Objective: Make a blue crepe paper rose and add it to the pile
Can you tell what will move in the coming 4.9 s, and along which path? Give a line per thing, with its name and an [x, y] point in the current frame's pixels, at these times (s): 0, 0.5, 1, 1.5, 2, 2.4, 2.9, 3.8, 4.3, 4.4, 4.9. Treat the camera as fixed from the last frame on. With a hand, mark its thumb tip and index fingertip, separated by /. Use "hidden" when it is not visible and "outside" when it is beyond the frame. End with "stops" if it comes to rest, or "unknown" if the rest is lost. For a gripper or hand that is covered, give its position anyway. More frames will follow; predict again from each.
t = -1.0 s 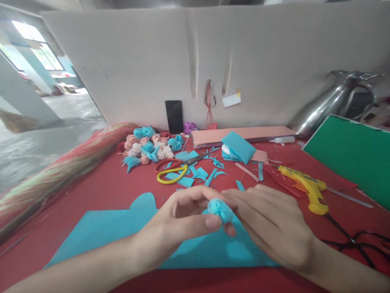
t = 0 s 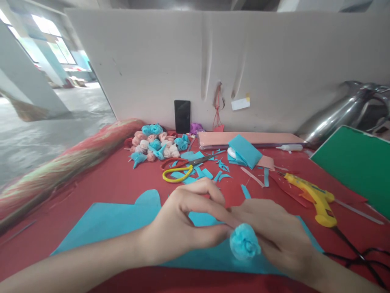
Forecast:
blue crepe paper rose: [244, 243] [230, 238] [204, 236] [204, 236] [204, 237] [204, 237] [204, 237] [204, 238] [204, 237] [204, 237] [207, 233]
blue crepe paper petal: [148, 200] [148, 201] [149, 202] [144, 206] [148, 205] [148, 202] [151, 201] [151, 201] [143, 189] [139, 181] [147, 195]
left hand: [235, 231]/[251, 232] [194, 185]/[204, 187] [149, 202]/[151, 197] [144, 205]/[147, 201] [144, 200]/[146, 198] [141, 202]/[147, 205] [143, 202]/[147, 203] [143, 207]/[144, 213] [130, 186]/[126, 189] [126, 184]/[123, 189] [137, 193]/[130, 196]
right hand: [249, 237]/[229, 230] [239, 228]/[223, 220] [221, 231]/[207, 227] [219, 227]/[206, 226] [216, 227]/[205, 229] [215, 227]/[205, 230] [214, 227]/[205, 228] [214, 228]/[204, 229] [214, 229]/[205, 230] [215, 229]/[205, 230] [216, 227]/[206, 228]

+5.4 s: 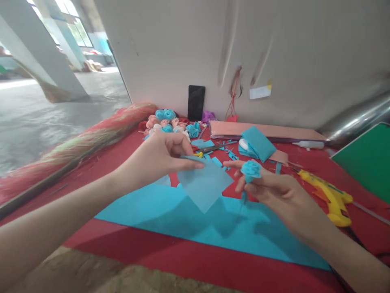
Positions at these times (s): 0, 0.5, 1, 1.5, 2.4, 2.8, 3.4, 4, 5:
blue crepe paper rose: [251, 171] [283, 152] [270, 188] [272, 184] [262, 183] [261, 182] [253, 181] [250, 176] [261, 169]
blue crepe paper petal: [204, 183] [243, 157] [265, 167] [268, 171] [257, 162] [257, 164] [254, 164] [251, 163] [258, 186]
left hand: [203, 167]/[188, 163] [241, 154]/[240, 156] [258, 178]/[281, 181] [254, 181]/[271, 200] [256, 188]/[250, 202] [258, 189]/[246, 201] [253, 186]/[250, 205] [257, 182]/[243, 208] [265, 183]/[264, 179]
right hand: [244, 183]/[235, 198] [270, 168]/[256, 172] [262, 187]/[242, 178] [269, 187]/[248, 196] [256, 189]/[236, 198] [255, 189]/[236, 196] [240, 183]/[240, 190] [247, 186]/[247, 199] [256, 191]/[258, 205]

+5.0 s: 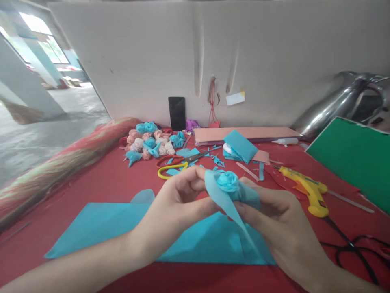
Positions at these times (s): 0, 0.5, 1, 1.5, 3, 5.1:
blue crepe paper rose: [227, 183] [223, 190] [217, 185] [220, 197] [211, 205] [227, 199]
blue crepe paper petal: [225, 202] [230, 213] [230, 202] [237, 209] [238, 235] [235, 188]
left hand: [230, 198]/[226, 195] [233, 210]/[230, 200] [226, 202]/[224, 203] [224, 211]/[218, 212] [202, 210]/[235, 233] [209, 195]/[210, 223]
right hand: [225, 206]/[229, 221] [222, 209]/[221, 226] [233, 206]/[211, 217] [223, 216]/[219, 232] [237, 227]/[231, 242] [220, 206]/[218, 225]

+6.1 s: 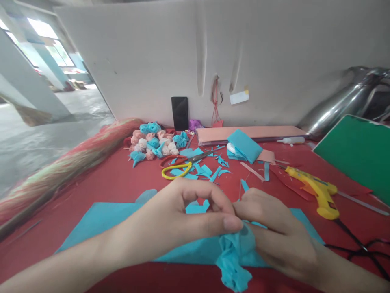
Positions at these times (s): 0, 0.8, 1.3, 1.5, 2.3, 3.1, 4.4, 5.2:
blue crepe paper rose: [234, 262] [220, 239] [214, 253] [211, 263] [218, 262] [216, 259] [218, 231] [223, 260]
blue crepe paper petal: [246, 238] [235, 224] [227, 242] [223, 248] [231, 244] [229, 239] [231, 221] [237, 230]
left hand: [237, 228]/[233, 233] [216, 209]/[213, 227] [226, 239]/[231, 229] [227, 255]/[230, 242] [226, 225]/[215, 233] [220, 252]/[219, 259] [227, 248]/[230, 222] [224, 252]/[227, 252]
right hand: [241, 230]/[227, 242] [245, 219]/[232, 232] [231, 231]/[232, 263] [224, 244]/[229, 270] [236, 262]/outside [226, 260]/[225, 283] [221, 237]/[235, 254] [225, 235]/[232, 267]

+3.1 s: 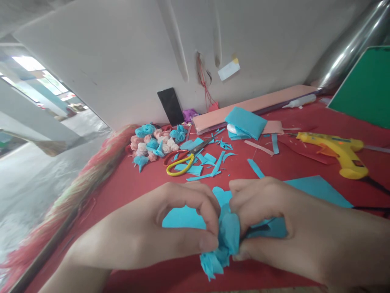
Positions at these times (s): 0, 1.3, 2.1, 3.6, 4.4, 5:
blue crepe paper rose: [217, 252] [212, 225] [219, 256] [217, 259] [224, 263] [221, 245]
blue crepe paper petal: [230, 229] [227, 210] [232, 221] [227, 229] [232, 229] [229, 224]
left hand: [218, 246]/[216, 254] [216, 246]/[223, 214] [214, 251]/[218, 250] [187, 247]/[217, 248] [210, 241]/[222, 247] unknown
right hand: [231, 250]/[231, 273] [220, 228]/[237, 244] [223, 227]/[232, 260] [225, 249]/[217, 275] [223, 246]/[234, 270] [229, 236]/[233, 263]

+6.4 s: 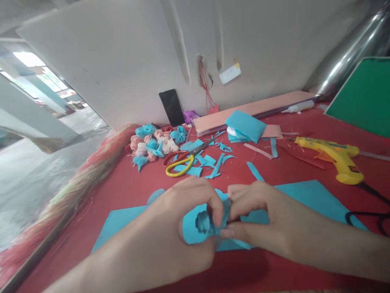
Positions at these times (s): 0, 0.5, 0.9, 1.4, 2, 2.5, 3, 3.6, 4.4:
blue crepe paper rose: [208, 223] [224, 253] [219, 246] [217, 251] [217, 258] [217, 255] [222, 243] [220, 246] [213, 242]
blue crepe paper petal: [225, 213] [236, 223] [231, 219] [229, 224] [231, 226] [230, 226] [229, 224] [228, 226] [224, 224]
left hand: [201, 234]/[215, 232] [213, 225]/[218, 231] [214, 238]/[215, 241] [213, 230]/[212, 238] [211, 229]/[225, 249] [212, 232]/[224, 244] unknown
right hand: [219, 230]/[228, 249] [230, 224]/[234, 234] [224, 223]/[236, 242] [222, 236]/[225, 247] [221, 238]/[227, 252] [221, 236]/[222, 256] [229, 229]/[237, 252] [232, 234]/[225, 257] [229, 222]/[239, 243]

